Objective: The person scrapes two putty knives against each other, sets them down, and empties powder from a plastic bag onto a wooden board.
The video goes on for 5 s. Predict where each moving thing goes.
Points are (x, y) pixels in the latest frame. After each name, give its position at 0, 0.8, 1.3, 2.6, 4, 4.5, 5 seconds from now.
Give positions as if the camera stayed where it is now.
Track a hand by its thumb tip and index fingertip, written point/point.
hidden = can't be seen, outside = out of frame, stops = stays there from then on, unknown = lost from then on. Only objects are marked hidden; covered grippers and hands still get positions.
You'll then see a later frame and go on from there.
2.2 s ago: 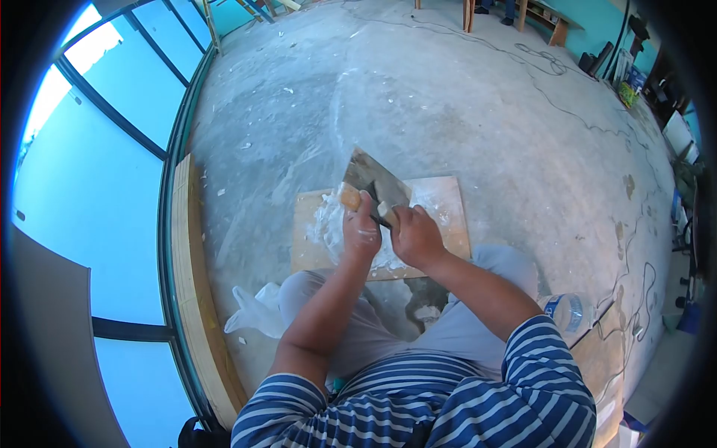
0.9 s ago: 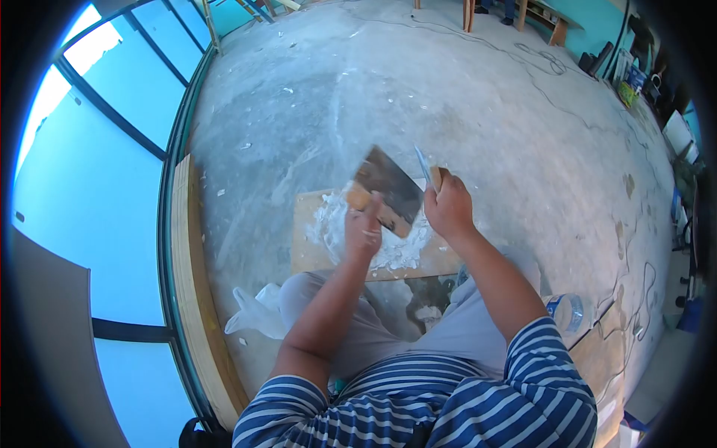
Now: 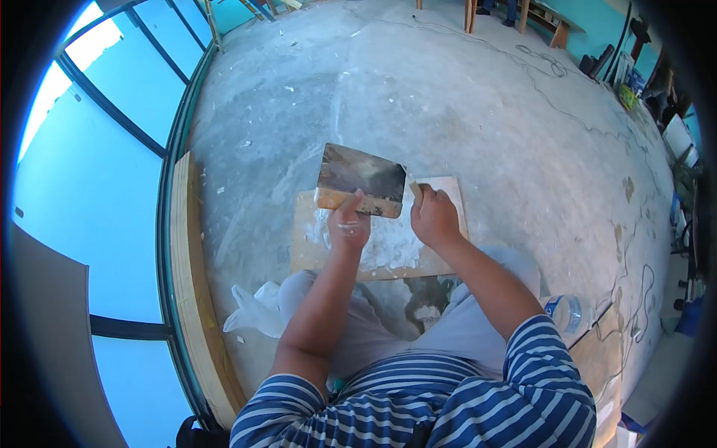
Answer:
wide putty knife with orange wooden handle: (361, 180) (356, 176) (388, 197) (409, 196) (403, 198) (377, 181) (361, 174)
wide putty knife with pale wooden handle: (412, 186) (385, 202) (410, 180) (445, 176) (435, 174) (426, 182) (388, 211)
left hand: (364, 202)/(362, 191) (361, 200)/(355, 188) (390, 207)/(391, 200) (378, 211)/(382, 192) (402, 210)/(401, 205) (377, 198)/(371, 187) (349, 189)/(359, 184)
right hand: (416, 207)/(418, 195) (400, 224)/(398, 209) (413, 204)/(418, 193) (453, 166)/(453, 164) (425, 183)/(434, 175) (424, 192)/(431, 177) (396, 233)/(394, 213)

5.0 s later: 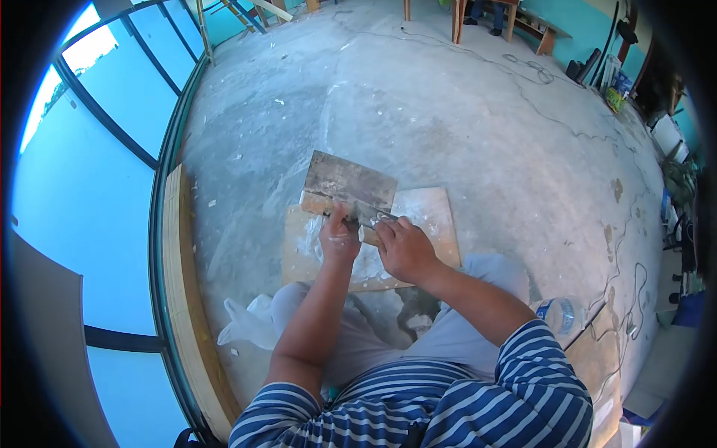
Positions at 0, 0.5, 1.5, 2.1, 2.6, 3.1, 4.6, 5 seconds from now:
wide putty knife with orange wooden handle: (348, 188) (358, 190) (386, 200) (370, 198) (369, 202) (371, 201) (355, 196) (352, 196)
wide putty knife with pale wooden handle: (374, 224) (370, 227) (380, 224) (402, 209) (398, 212) (404, 205) (399, 214) (391, 225)
left hand: (337, 203)/(346, 198) (348, 207)/(358, 201) (389, 230)/(387, 219) (366, 209)/(366, 200) (357, 206)/(359, 200) (353, 197)/(366, 198) (326, 195)/(349, 190) (324, 193)/(344, 191)
right hand: (383, 244)/(380, 226) (380, 247)/(376, 227) (385, 243)/(389, 223) (410, 202)/(419, 194) (404, 205)/(411, 197) (408, 199)/(418, 193) (402, 210)/(412, 203) (398, 215)/(407, 207)

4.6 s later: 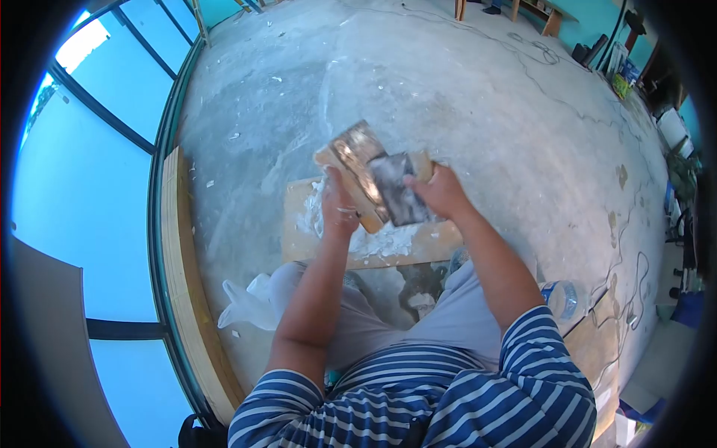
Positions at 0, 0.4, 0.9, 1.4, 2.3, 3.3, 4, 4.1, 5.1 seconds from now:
wide putty knife with orange wooden handle: (355, 170) (352, 170) (413, 190) (349, 170) (368, 155) (374, 200) (269, 136) (239, 142) (315, 223)
wide putty knife with pale wooden handle: (402, 188) (393, 200) (437, 162) (420, 180) (407, 214) (450, 161) (446, 159) (450, 156) (441, 166)
left hand: (324, 169)/(349, 164) (322, 167)/(344, 165) (400, 212)/(409, 191) (356, 180)/(354, 168) (363, 180)/(365, 163) (372, 197)/(361, 185) (260, 137)/(253, 139) (249, 152)/(243, 155) (313, 234)/(306, 230)
right hand: (405, 185)/(415, 177) (401, 189)/(410, 181) (450, 147)/(446, 160) (444, 151)/(430, 167) (401, 188)/(395, 208) (464, 150)/(460, 150) (449, 149)/(457, 146) (453, 148)/(461, 144) (448, 155)/(448, 155)

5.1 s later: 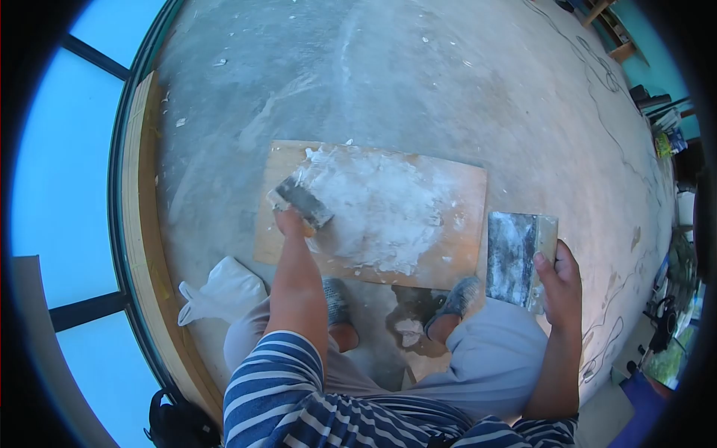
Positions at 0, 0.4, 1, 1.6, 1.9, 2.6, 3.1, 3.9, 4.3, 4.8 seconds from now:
wide putty knife with orange wooden handle: (301, 204) (341, 192) (349, 175) (428, 210) (371, 192) (327, 219) (439, 243) (431, 206) (461, 234) (531, 280)
wide putty knife with pale wooden handle: (520, 260) (510, 257) (530, 257) (529, 254) (542, 252) (537, 252) (539, 252) (547, 246) (546, 243) (539, 243)
left hand: (296, 219)/(288, 210) (329, 193)/(315, 188) (341, 179)/(326, 167) (418, 214)/(404, 197) (367, 194)/(354, 185) (325, 218)/(312, 217) (431, 248)/(417, 236) (423, 208)/(414, 199) (451, 233)/(443, 221) (489, 257)/(486, 234)
right hand: (539, 254)/(535, 242) (531, 250)/(527, 238) (554, 252)/(547, 240) (552, 248)/(545, 236) (568, 250)/(561, 236) (570, 252)/(560, 236) (571, 253)/(562, 238) (583, 257)/(569, 235) (579, 252)/(566, 237) (557, 244)/(549, 237)

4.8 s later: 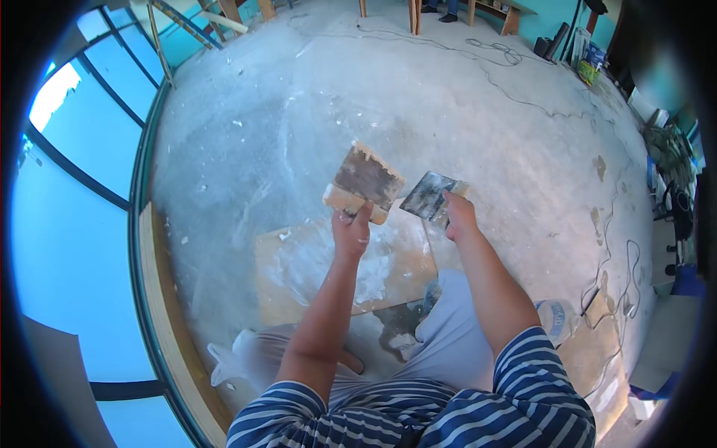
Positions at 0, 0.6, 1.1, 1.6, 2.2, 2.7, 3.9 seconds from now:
wide putty knife with orange wooden handle: (364, 184) (393, 219) (384, 219) (383, 168) (179, 318) (250, 396) (291, 410)
wide putty knife with pale wooden handle: (434, 198) (437, 196) (456, 187) (432, 185) (421, 206) (404, 216) (414, 209)
white plastic bag of powder: (233, 358) (233, 358) (233, 358) (233, 358) (233, 358) (233, 358) (251, 358)
left hand: (371, 205)/(364, 195) (386, 220)/(387, 207) (367, 231)/(372, 215) (370, 187)/(382, 169) (178, 308)/(177, 306) (253, 387)/(246, 382) (254, 368)/(256, 372)
right hand: (444, 189)/(442, 192) (447, 186)/(440, 186) (465, 183)/(465, 182) (441, 184)/(448, 174) (433, 189)/(434, 188) (417, 195)/(414, 198) (424, 187)/(426, 189)

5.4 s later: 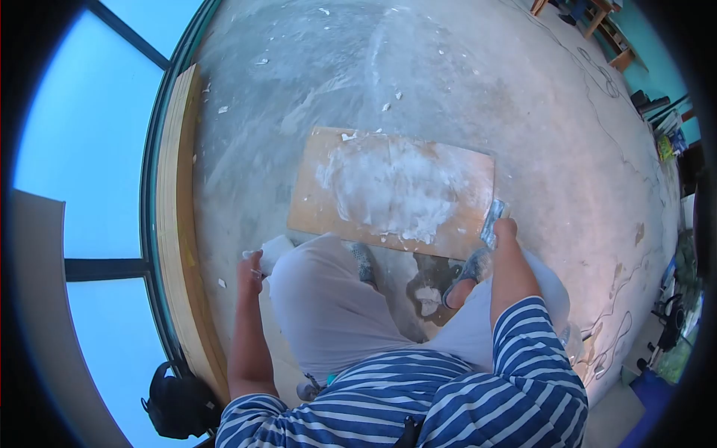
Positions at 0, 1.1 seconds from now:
white plastic bag of powder: (272, 253) (427, 208)
left hand: (260, 254)/(261, 255) (432, 173)/(416, 176)
right hand: (498, 223)/(501, 223) (434, 218)/(438, 209)

